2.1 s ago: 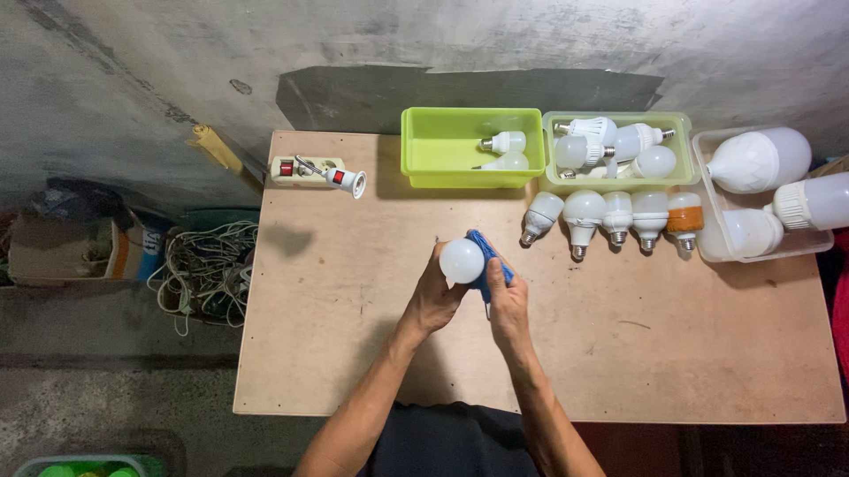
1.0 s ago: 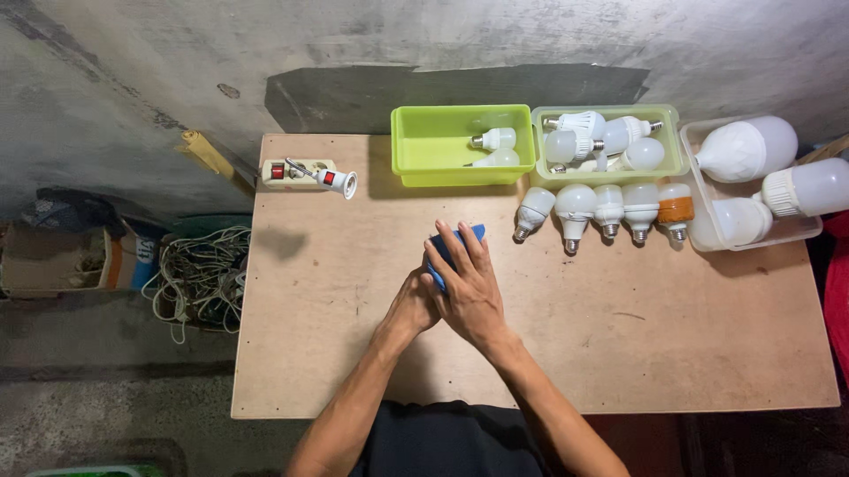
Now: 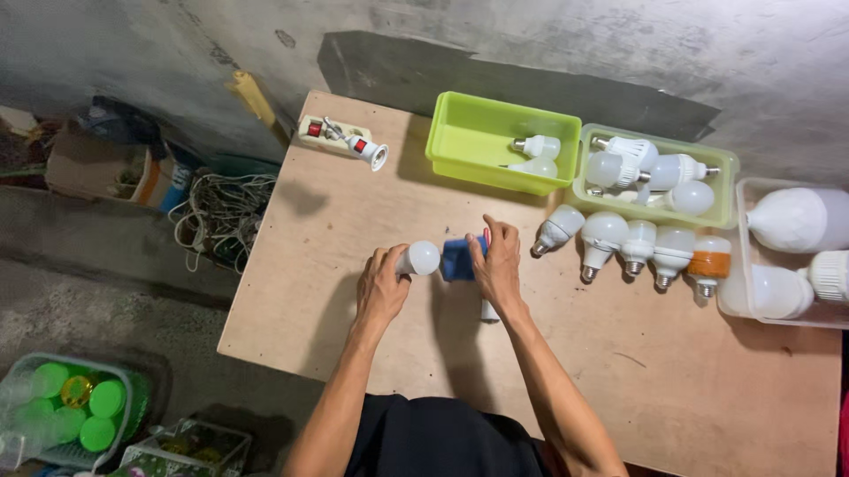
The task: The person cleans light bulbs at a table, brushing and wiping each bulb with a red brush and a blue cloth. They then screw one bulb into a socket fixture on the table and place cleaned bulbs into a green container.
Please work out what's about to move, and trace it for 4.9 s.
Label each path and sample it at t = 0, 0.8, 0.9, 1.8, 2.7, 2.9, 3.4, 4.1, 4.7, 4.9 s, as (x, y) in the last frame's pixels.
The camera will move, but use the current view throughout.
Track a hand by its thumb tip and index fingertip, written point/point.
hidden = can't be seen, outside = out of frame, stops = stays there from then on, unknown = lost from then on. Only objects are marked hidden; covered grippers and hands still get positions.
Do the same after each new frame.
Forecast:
white round LED bulb: (418, 258) (397, 197) (390, 192) (399, 192) (396, 190) (399, 192) (394, 193) (390, 202) (398, 204) (399, 204)
blue cloth: (460, 260) (218, 145) stops
white bulb socket with red switch: (369, 151) (362, 177) (355, 172) (355, 162) (353, 164) (357, 165) (358, 171) (361, 179) (353, 174) (354, 173)
left hand: (405, 277)/(405, 245) (345, 176)/(365, 178) (354, 178)/(363, 179) (355, 169)/(363, 170) (354, 171)/(362, 172) (357, 173)/(367, 172) (356, 174)/(366, 175) (357, 174)/(366, 192) (350, 175)/(363, 189) (350, 173)/(365, 188)
right hand: (467, 239)/(482, 219) (385, 216)/(411, 178) (380, 215)/(405, 175) (417, 184)/(410, 200) (412, 186)/(409, 195) (403, 195)/(412, 195) (383, 202)/(408, 183) (373, 174)/(393, 169) (358, 169)/(362, 172) (359, 165)/(368, 169)

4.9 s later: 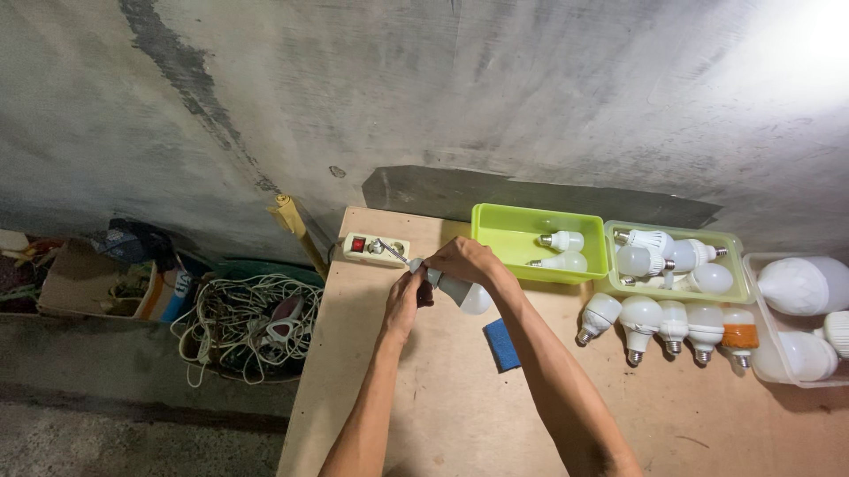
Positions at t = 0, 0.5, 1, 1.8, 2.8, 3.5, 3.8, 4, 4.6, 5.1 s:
white round LED bulb: (466, 294) (467, 293) (464, 295) (464, 295) (463, 284) (465, 286) (467, 284) (470, 285) (493, 297) (552, 222)
white bulb socket with red switch: (424, 270) (426, 270) (425, 271) (425, 270) (424, 262) (426, 263) (428, 261) (429, 260) (424, 261) (432, 251)
left hand: (417, 269)/(429, 281) (420, 268)/(432, 278) (416, 269)/(427, 278) (414, 269)/(428, 275) (423, 267)/(429, 265) (425, 269)/(431, 269) (427, 269)/(432, 267) (427, 268)/(432, 266) (423, 268)/(427, 263) (500, 264)/(502, 254)
right hand: (428, 262)/(432, 264) (429, 262)/(431, 262) (425, 263)/(433, 265) (425, 261)/(433, 266) (464, 292)/(473, 272) (470, 299)/(483, 272) (475, 293)/(476, 279) (476, 294)/(474, 278) (499, 304)/(512, 280) (539, 241)/(569, 205)

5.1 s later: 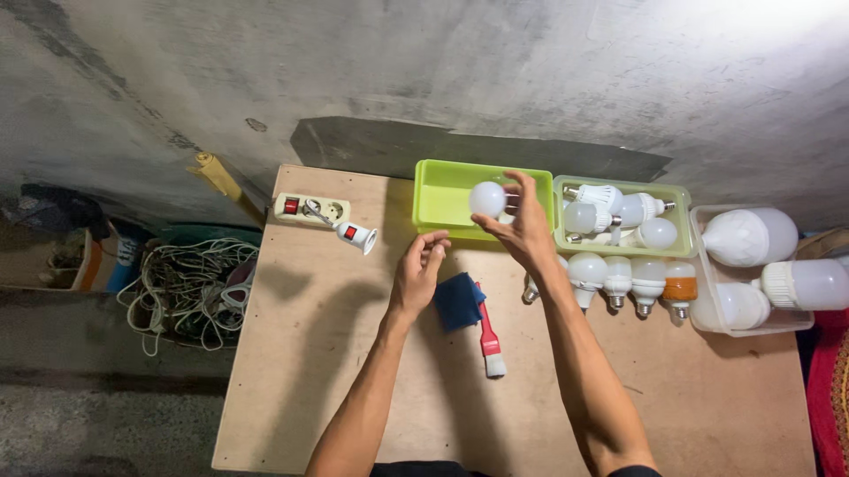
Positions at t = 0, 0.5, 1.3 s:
white round LED bulb: (488, 200) (456, 195) (449, 201)
left hand: (440, 248)/(443, 237) (468, 227)/(463, 209) (462, 242)/(451, 211)
right hand: (478, 220)/(509, 177) (466, 206)/(460, 187) (471, 199)/(471, 180)

